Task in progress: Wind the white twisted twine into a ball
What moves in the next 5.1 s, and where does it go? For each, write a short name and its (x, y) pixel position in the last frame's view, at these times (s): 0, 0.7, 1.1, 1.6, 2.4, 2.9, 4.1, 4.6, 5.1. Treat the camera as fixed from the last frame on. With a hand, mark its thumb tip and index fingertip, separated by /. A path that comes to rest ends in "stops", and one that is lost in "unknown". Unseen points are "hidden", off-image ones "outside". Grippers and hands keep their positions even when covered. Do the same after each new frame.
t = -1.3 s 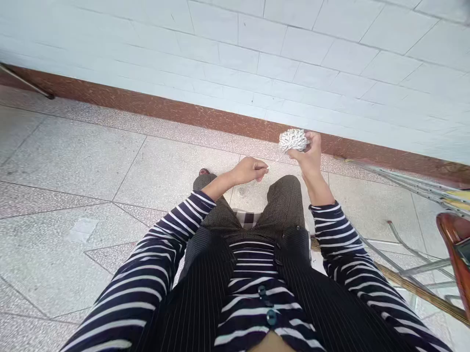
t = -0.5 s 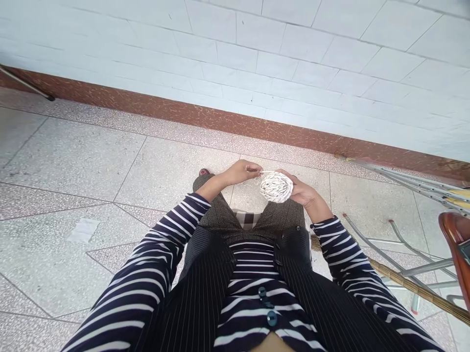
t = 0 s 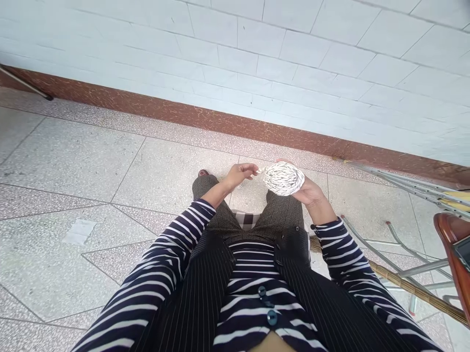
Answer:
ball of white twisted twine: (283, 179) (335, 160) (330, 153) (301, 152) (280, 158) (299, 142) (264, 189) (265, 189) (270, 185)
left hand: (255, 173)/(259, 172) (241, 179)/(239, 185) (247, 182)/(247, 172) (272, 171)/(269, 182) (264, 167)/(265, 153) (264, 191)/(259, 202) (262, 176)/(261, 178) (246, 166)/(248, 171) unknown
right hand: (290, 190)/(279, 163) (354, 163)/(330, 139) (343, 161)/(326, 128) (304, 164)/(300, 134) (284, 169)/(284, 143) (295, 157)/(306, 132) (268, 192)/(265, 177) (269, 192)/(267, 179) (271, 188)/(272, 176)

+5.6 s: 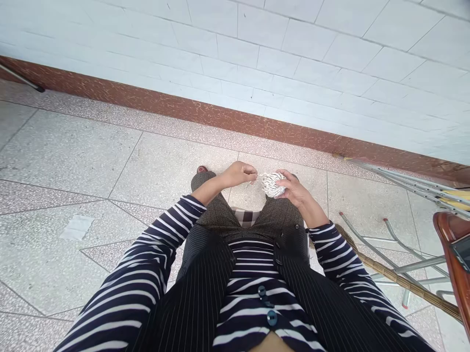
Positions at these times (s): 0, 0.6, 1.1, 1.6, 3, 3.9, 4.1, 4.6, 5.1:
ball of white twisted twine: (274, 185) (270, 187) (268, 188) (269, 190) (266, 182) (284, 151) (267, 179) (275, 177) (290, 165)
left hand: (258, 177)/(254, 183) (261, 175)/(264, 172) (255, 173)/(251, 177) (258, 174)/(256, 179) (256, 165)/(256, 169) (262, 187)/(256, 195) (260, 174)/(254, 182) (255, 168)/(253, 173) (247, 176)/(249, 170)
right hand: (275, 183)/(276, 175) (270, 184)/(271, 176) (273, 186)/(270, 176) (273, 189)/(270, 178) (275, 177)/(267, 169) (276, 156)/(291, 146) (267, 178)/(270, 169) (288, 173)/(275, 163) (304, 162)/(292, 150)

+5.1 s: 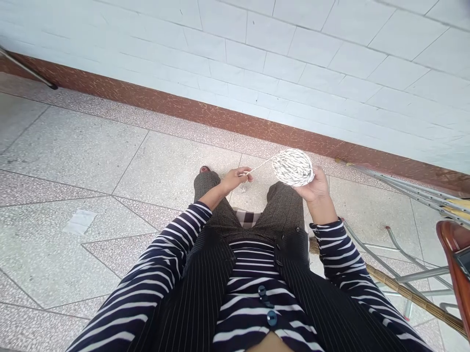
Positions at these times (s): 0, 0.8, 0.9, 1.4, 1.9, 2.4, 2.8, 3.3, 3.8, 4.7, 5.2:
ball of white twisted twine: (293, 167) (366, 143) (316, 150) (287, 155) (284, 152) (281, 161) (268, 175) (281, 155) (301, 143) (265, 183) (291, 145)
left hand: (250, 177)/(252, 172) (232, 173)/(239, 170) (240, 171)/(247, 162) (273, 163)/(274, 160) (270, 173)/(268, 182) (267, 177)/(256, 185) (259, 157)/(254, 165) (266, 181)/(260, 189) (256, 183)/(258, 182) (262, 166)/(258, 173) (265, 173)/(260, 182)
right hand: (307, 165)/(295, 152) (393, 147)/(385, 126) (340, 149)/(331, 133) (301, 153)/(294, 146) (288, 152)/(295, 148) (274, 167)/(289, 160) (276, 176)/(273, 165) (280, 156)/(288, 148) (308, 144)/(306, 137) (272, 180)/(270, 178) (298, 148)/(300, 143)

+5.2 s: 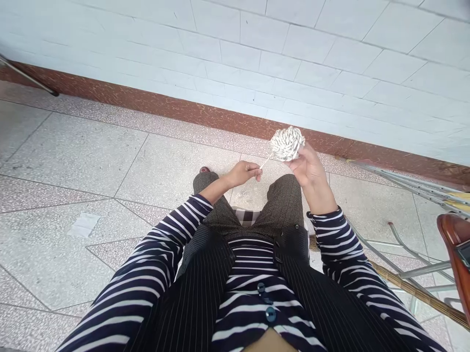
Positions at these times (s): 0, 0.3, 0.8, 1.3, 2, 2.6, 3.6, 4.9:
ball of white twisted twine: (287, 144) (285, 150) (274, 185) (289, 169) (284, 151) (268, 173) (272, 174) (266, 181)
left hand: (263, 172)/(259, 181) (264, 175)/(258, 184) (259, 172)/(257, 176) (254, 165)/(256, 170) (272, 159)/(269, 167) (260, 167)/(255, 175) (262, 176)/(257, 183) (261, 164)/(257, 172)
right hand: (294, 147)/(296, 142) (278, 159)/(294, 145) (282, 182)/(269, 172) (304, 165)/(279, 148) (293, 149)/(284, 135) (269, 178)/(271, 163) (271, 179)/(274, 165) (270, 184)/(269, 171)

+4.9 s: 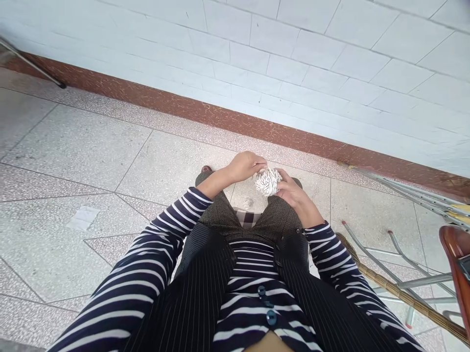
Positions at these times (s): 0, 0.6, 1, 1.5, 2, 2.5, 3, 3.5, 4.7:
ball of white twisted twine: (268, 182) (262, 183) (277, 161) (266, 181) (282, 155) (266, 182) (275, 166) (270, 162) (280, 180)
left hand: (265, 165)/(260, 172) (265, 174)/(264, 176) (260, 178)/(256, 186) (263, 171)/(257, 178) (260, 174)/(255, 183) (260, 173)/(255, 179) (258, 176)/(256, 185) (256, 178)/(256, 183) (261, 170)/(263, 168)
right hand: (273, 185)/(272, 172) (269, 194)/(261, 165) (278, 169)/(283, 148) (268, 185)/(266, 168) (286, 165)/(287, 143) (270, 186)/(267, 169) (277, 178)/(278, 157) (268, 175)/(278, 148) (288, 190)/(273, 156)

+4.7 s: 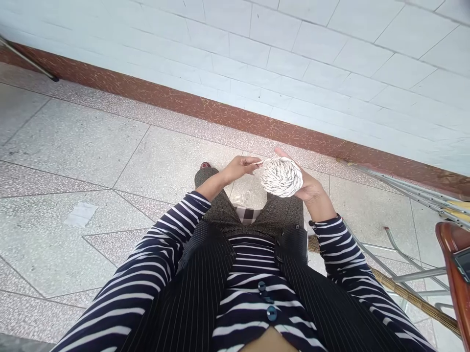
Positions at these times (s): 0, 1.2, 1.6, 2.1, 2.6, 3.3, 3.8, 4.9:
ball of white twisted twine: (281, 177) (277, 156) (278, 166) (270, 185) (282, 168) (265, 186) (289, 148) (287, 159)
left hand: (262, 167)/(263, 165) (276, 166)/(274, 169) (265, 178)/(258, 186) (263, 171)/(265, 175) (257, 175)/(253, 182) (261, 168)/(259, 174) (267, 182)/(261, 189) (262, 176)/(259, 184)
right hand: (289, 187)/(275, 153) (277, 168)/(281, 141) (274, 175)/(277, 156) (277, 191)/(268, 169) (288, 174)/(282, 154) (270, 192)/(262, 174) (283, 157)/(299, 142) (293, 158)/(282, 150)

